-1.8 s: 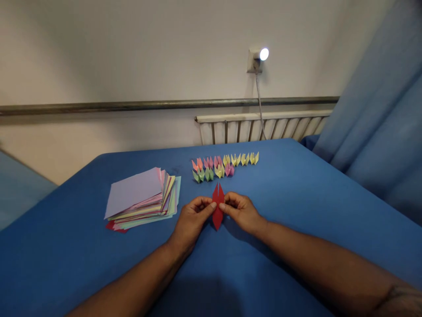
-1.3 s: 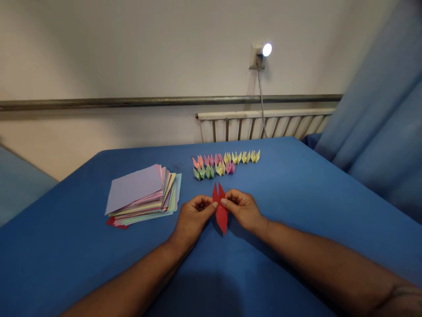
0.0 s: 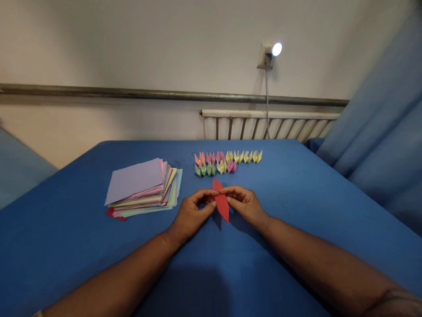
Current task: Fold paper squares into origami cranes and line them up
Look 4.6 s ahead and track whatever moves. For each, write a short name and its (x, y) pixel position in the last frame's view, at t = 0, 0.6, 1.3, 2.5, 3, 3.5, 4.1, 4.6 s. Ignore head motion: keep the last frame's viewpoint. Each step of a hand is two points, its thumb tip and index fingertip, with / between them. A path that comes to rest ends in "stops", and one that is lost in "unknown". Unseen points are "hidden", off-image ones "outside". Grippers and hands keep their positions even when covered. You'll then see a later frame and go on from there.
right hand: (225, 199)/(221, 193) (223, 201)/(220, 193) (220, 200)/(224, 199) (223, 196)/(225, 207) (225, 194)/(228, 204) (223, 202)/(221, 202) (221, 199)/(224, 203) (225, 200)/(222, 198)

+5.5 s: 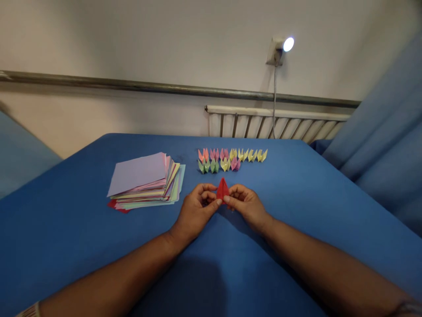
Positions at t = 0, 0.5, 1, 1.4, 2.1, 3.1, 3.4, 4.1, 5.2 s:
left hand: (223, 200)/(216, 190) (223, 197)/(221, 199) stops
right hand: (223, 198)/(228, 198) (224, 197)/(230, 200) (231, 190)/(228, 202) (225, 196)/(228, 202) (225, 195)/(226, 203) (223, 199)/(225, 197) (222, 198)/(222, 198) (229, 195)/(228, 195) (224, 198)/(228, 199)

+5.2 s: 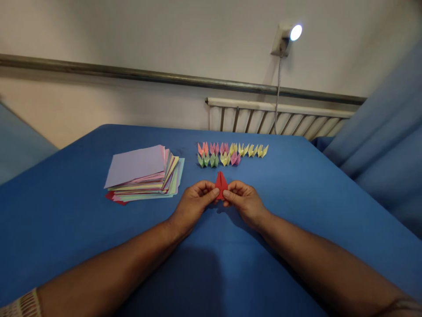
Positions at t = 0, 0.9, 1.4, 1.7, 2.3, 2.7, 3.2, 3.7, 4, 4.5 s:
red origami crane: (221, 187) (220, 185) (219, 187) (222, 183) (220, 184) (215, 185) (219, 193) (219, 192) (220, 193) (221, 196)
left hand: (222, 191)/(218, 192) (225, 193)/(220, 189) (222, 189)/(219, 193) (225, 193)/(220, 194) (222, 190)/(221, 186) (221, 191)/(216, 192) (226, 197)/(222, 195) (226, 198)/(223, 195) (227, 200)/(224, 198) (227, 199)/(224, 199)
right hand: (223, 193)/(227, 194) (221, 193)/(226, 195) (220, 196)/(226, 201) (222, 193)/(226, 199) (223, 190)/(225, 197) (221, 195)/(224, 202) (228, 191)/(226, 191) stops

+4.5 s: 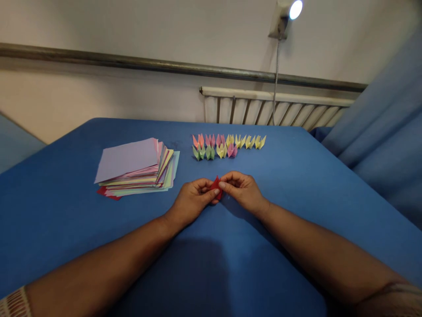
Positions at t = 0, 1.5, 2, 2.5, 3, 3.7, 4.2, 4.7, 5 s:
left hand: (223, 191)/(219, 191) (222, 190)/(219, 191) (225, 195)/(220, 195) (219, 187)/(215, 195) (212, 179)/(211, 178) (212, 182)/(211, 183) (215, 183)/(212, 183) (219, 185)/(221, 181) (219, 185)/(217, 192)
right hand: (219, 185)/(221, 185) (218, 185)/(224, 187) (223, 179)/(225, 190) (210, 196)/(211, 200) (213, 189)/(215, 196) (212, 191)/(214, 196) (215, 188)/(216, 190) (215, 189)/(215, 193) (212, 193)/(213, 199)

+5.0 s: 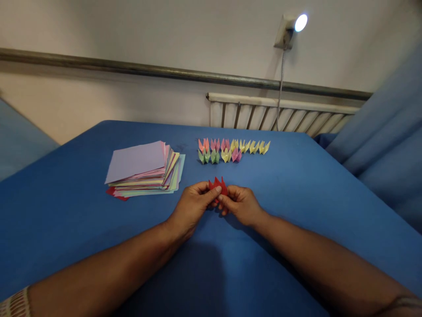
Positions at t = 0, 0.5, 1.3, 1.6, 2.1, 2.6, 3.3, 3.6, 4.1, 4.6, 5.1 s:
red origami crane: (218, 187) (217, 185) (220, 191) (219, 192) (220, 196) (219, 195) (218, 192) (217, 189) stops
left hand: (225, 189)/(222, 195) (224, 186)/(221, 188) (226, 189)/(227, 190) (226, 190)/(227, 191) (228, 194)/(226, 200) (227, 192)/(222, 197) (225, 190)/(223, 193) (226, 192)/(223, 191) (226, 191)/(222, 190) (221, 187)/(218, 187) (222, 187)/(220, 187)
right hand: (217, 196)/(218, 202) (217, 196)/(220, 206) (226, 188)/(227, 189) (225, 188)/(227, 189) (230, 193)/(223, 190) (229, 193)/(225, 193) (229, 193)/(225, 192) (229, 192)/(225, 191) (227, 190)/(226, 192) (223, 190)/(224, 189) (224, 191)/(225, 193)

